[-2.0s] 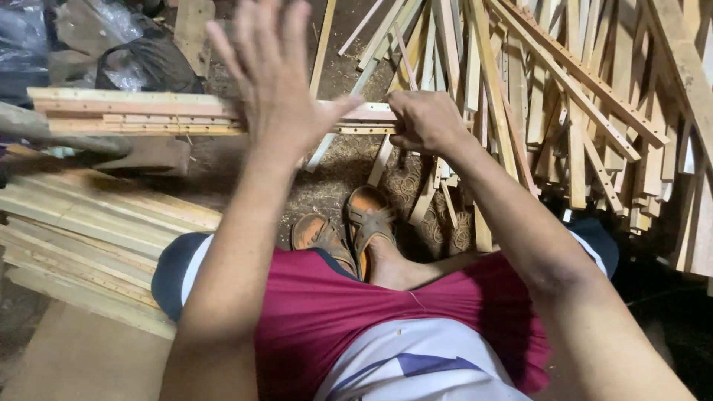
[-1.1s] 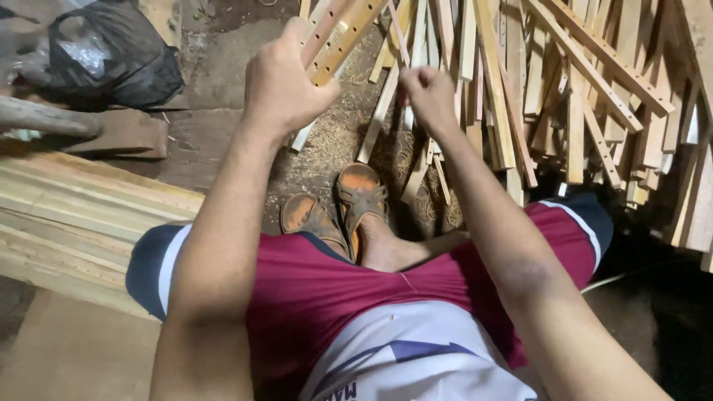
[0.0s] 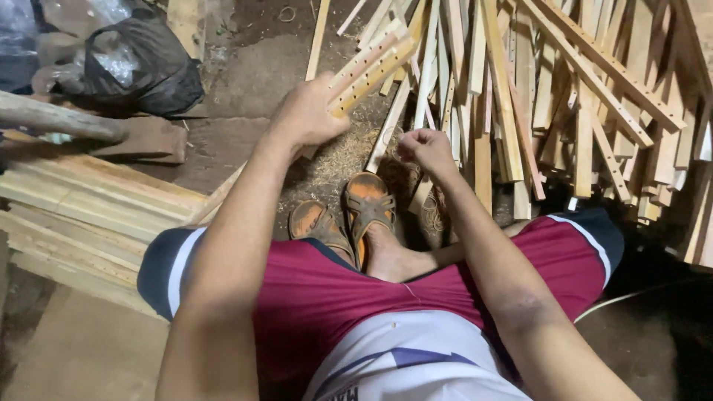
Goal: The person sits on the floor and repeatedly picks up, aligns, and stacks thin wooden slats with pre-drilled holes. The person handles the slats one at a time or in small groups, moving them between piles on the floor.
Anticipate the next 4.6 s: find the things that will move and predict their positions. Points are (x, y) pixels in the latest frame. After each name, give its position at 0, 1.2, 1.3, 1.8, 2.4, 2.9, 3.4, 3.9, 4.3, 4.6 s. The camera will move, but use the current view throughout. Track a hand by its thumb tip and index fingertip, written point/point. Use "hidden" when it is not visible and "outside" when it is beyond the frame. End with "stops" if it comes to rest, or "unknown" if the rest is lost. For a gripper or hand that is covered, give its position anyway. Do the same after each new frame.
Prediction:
bundle of drilled wooden slats: (301, 128) (311, 153) (303, 142) (256, 76) (251, 85) (222, 176) (117, 230) (102, 246) stops
left hand: (342, 128)/(339, 100) (370, 167)/(368, 124) (367, 150)/(357, 94) (229, 1)/(214, 2) (274, 64)/(230, 100) (280, 170)/(273, 179) (166, 227)/(144, 245) (199, 159)/(241, 165) (251, 132)/(248, 136) (246, 119)/(257, 138)
right hand: (399, 137)/(401, 146) (431, 102)/(423, 106) (430, 91)/(423, 97) (325, 192)/(324, 154) (425, 103)/(387, 102) (364, 237)/(357, 227) (212, 281)/(217, 258) (220, 206)/(207, 182) (277, 171)/(270, 144) (273, 178)/(272, 164)

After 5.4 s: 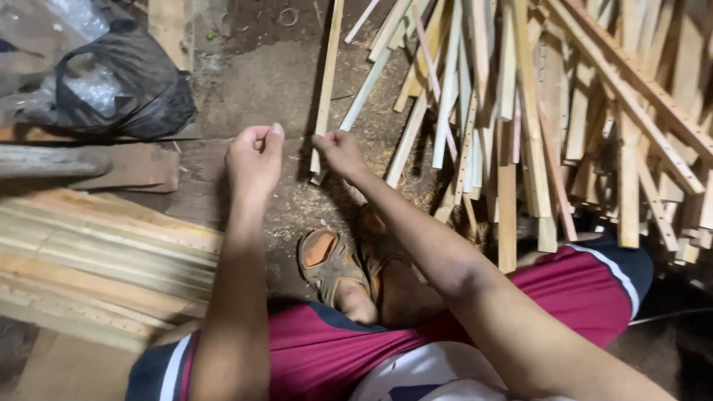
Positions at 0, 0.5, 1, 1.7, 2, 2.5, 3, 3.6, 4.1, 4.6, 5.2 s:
bundle of drilled wooden slats: hidden hidden hidden hidden (415, 111) (410, 109) (415, 110) (425, 121) (426, 113) (415, 110) (410, 91)
pale drilled wooden slat: (330, 72) (405, 96) (449, 109) (436, 110) hidden hidden hidden hidden hidden hidden hidden
yellowish drilled wooden slat: (529, 106) (529, 106) (531, 84) (439, 105) hidden hidden hidden hidden hidden hidden hidden
reddish drilled wooden slat: (548, 150) (548, 150) (548, 150) (548, 150) (548, 150) (558, 122) (545, 164) hidden hidden hidden hidden
orange drilled wooden slat: (641, 78) (641, 78) (641, 78) (641, 78) (641, 78) (641, 78) (641, 78) (641, 78) (641, 78) (632, 47) (596, 43)
left hand: (278, 126)/(276, 130) (398, 96)/(394, 101) (444, 61)/(441, 69) (437, 89)/(423, 93) (436, 92)/(409, 84) (427, 84)/(422, 88) (426, 92)/(427, 101) (439, 94)/(435, 113) (441, 94)/(432, 103) (439, 97)/(410, 89) (423, 101)/(402, 92)
right hand: (315, 137)/(323, 147) (406, 221)/(405, 215) (535, 168)/(536, 174) (440, 220)/(429, 215) (477, 207)/(467, 196) (557, 182)/(547, 187) (523, 253)/(531, 284) (427, 223)/(423, 217) (478, 172)/(473, 168) (670, 95)/(646, 114) (573, 132)/(555, 124)

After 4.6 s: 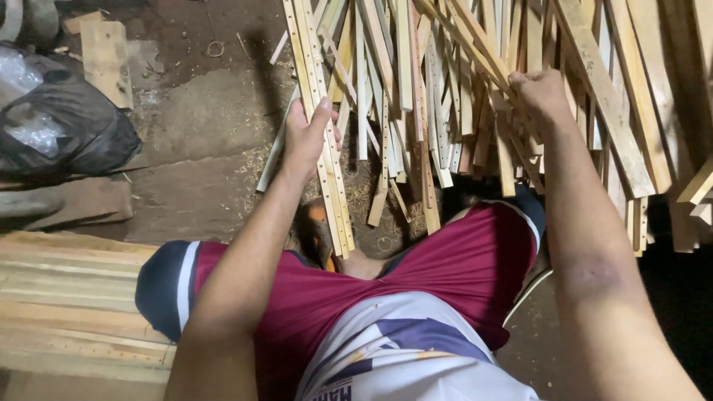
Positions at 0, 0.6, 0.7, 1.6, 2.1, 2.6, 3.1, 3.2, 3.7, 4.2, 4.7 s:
bundle of drilled wooden slats: (316, 111) (314, 97) (305, 95) (278, 101) (285, 104) (298, 95) (287, 105) (289, 106) (291, 105) (302, 102) (283, 90)
orange drilled wooden slat: (479, 39) (444, 40) (426, 50) hidden hidden hidden hidden hidden hidden hidden hidden
cream drilled wooden slat: (468, 50) (468, 50) (468, 50) (468, 50) (479, 53) (318, 68) (313, 81) (313, 82) hidden hidden hidden
pink drilled wooden slat: (416, 67) (416, 67) (416, 67) (416, 67) (416, 67) (416, 67) (416, 67) (416, 67) (425, 83) (362, 82) hidden
left hand: (328, 98)/(313, 95) (324, 103)/(310, 99) (320, 112)/(296, 94) (308, 96)/(295, 108) (312, 97)/(295, 96) (306, 91)/(296, 100) (310, 97)/(290, 99) (309, 100)/(290, 100) (304, 111)/(287, 105) (315, 109)/(299, 103) (306, 99)/(290, 98)
right hand: (514, 72)/(502, 89) (445, 111)/(434, 107) (430, 122)/(427, 115) (310, 209)/(321, 154) (501, 90)/(508, 108) (349, 147)/(347, 137) (325, 179)/(330, 157) (332, 177)/(335, 161) (390, 170)/(399, 178) (382, 164)/(381, 150) (326, 191)/(341, 167)

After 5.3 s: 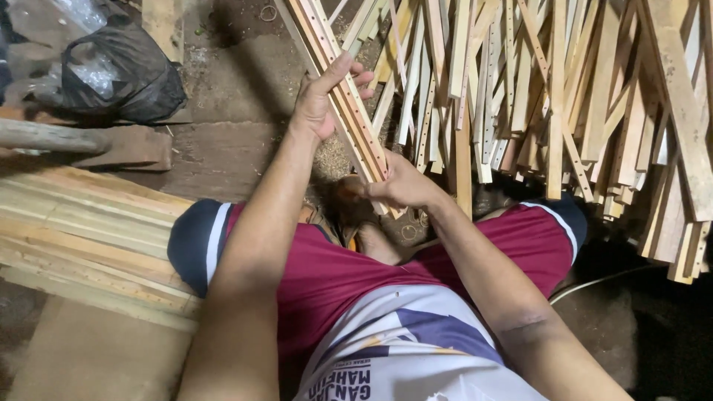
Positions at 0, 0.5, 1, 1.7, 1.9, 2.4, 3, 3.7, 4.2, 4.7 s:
bundle of drilled wooden slats: (338, 84) (306, 82) (274, 89) (296, 95) (324, 100) (358, 114) (335, 76) (230, 112) (307, 124) (319, 120)
rubber band: hidden hidden hidden hidden hidden (387, 128) (357, 44) hidden hidden hidden
left hand: (351, 64)/(354, 74) (319, 49)/(313, 54) unknown
right hand: (361, 194)/(351, 164) (417, 126)/(381, 133) (337, 211)/(332, 193) (376, 168)/(376, 169) (382, 144)/(381, 148) (395, 110)/(393, 112) (399, 91)/(392, 72) (366, 161)/(378, 141) (372, 169)/(375, 164) (375, 164)/(382, 165)

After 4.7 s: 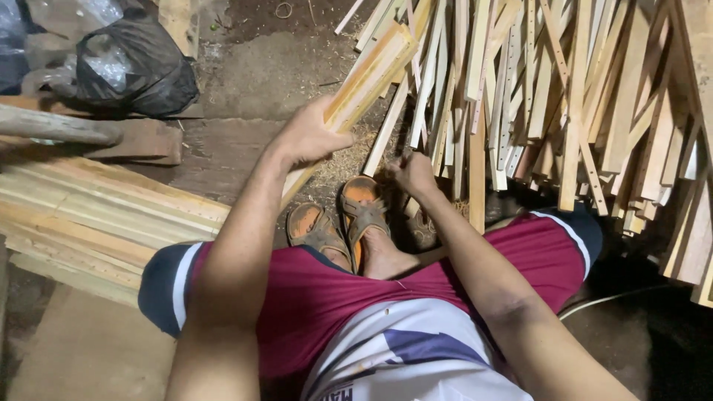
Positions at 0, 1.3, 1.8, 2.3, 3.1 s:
bundle of drilled wooden slats: (332, 125) (342, 147) (347, 90) (335, 98) (216, 159)
rubber band: hidden (450, 81) (348, 88) (321, 53) (131, 127)
left hand: (359, 147)/(348, 121) (361, 166)/(370, 137) (362, 121)/(360, 92) (358, 66)/(351, 64) (212, 146)/(199, 163)
right hand: (387, 169)/(393, 171) (462, 64)/(445, 63) (392, 111)/(402, 100) (342, 193)/(346, 151) (346, 232)/(343, 217)

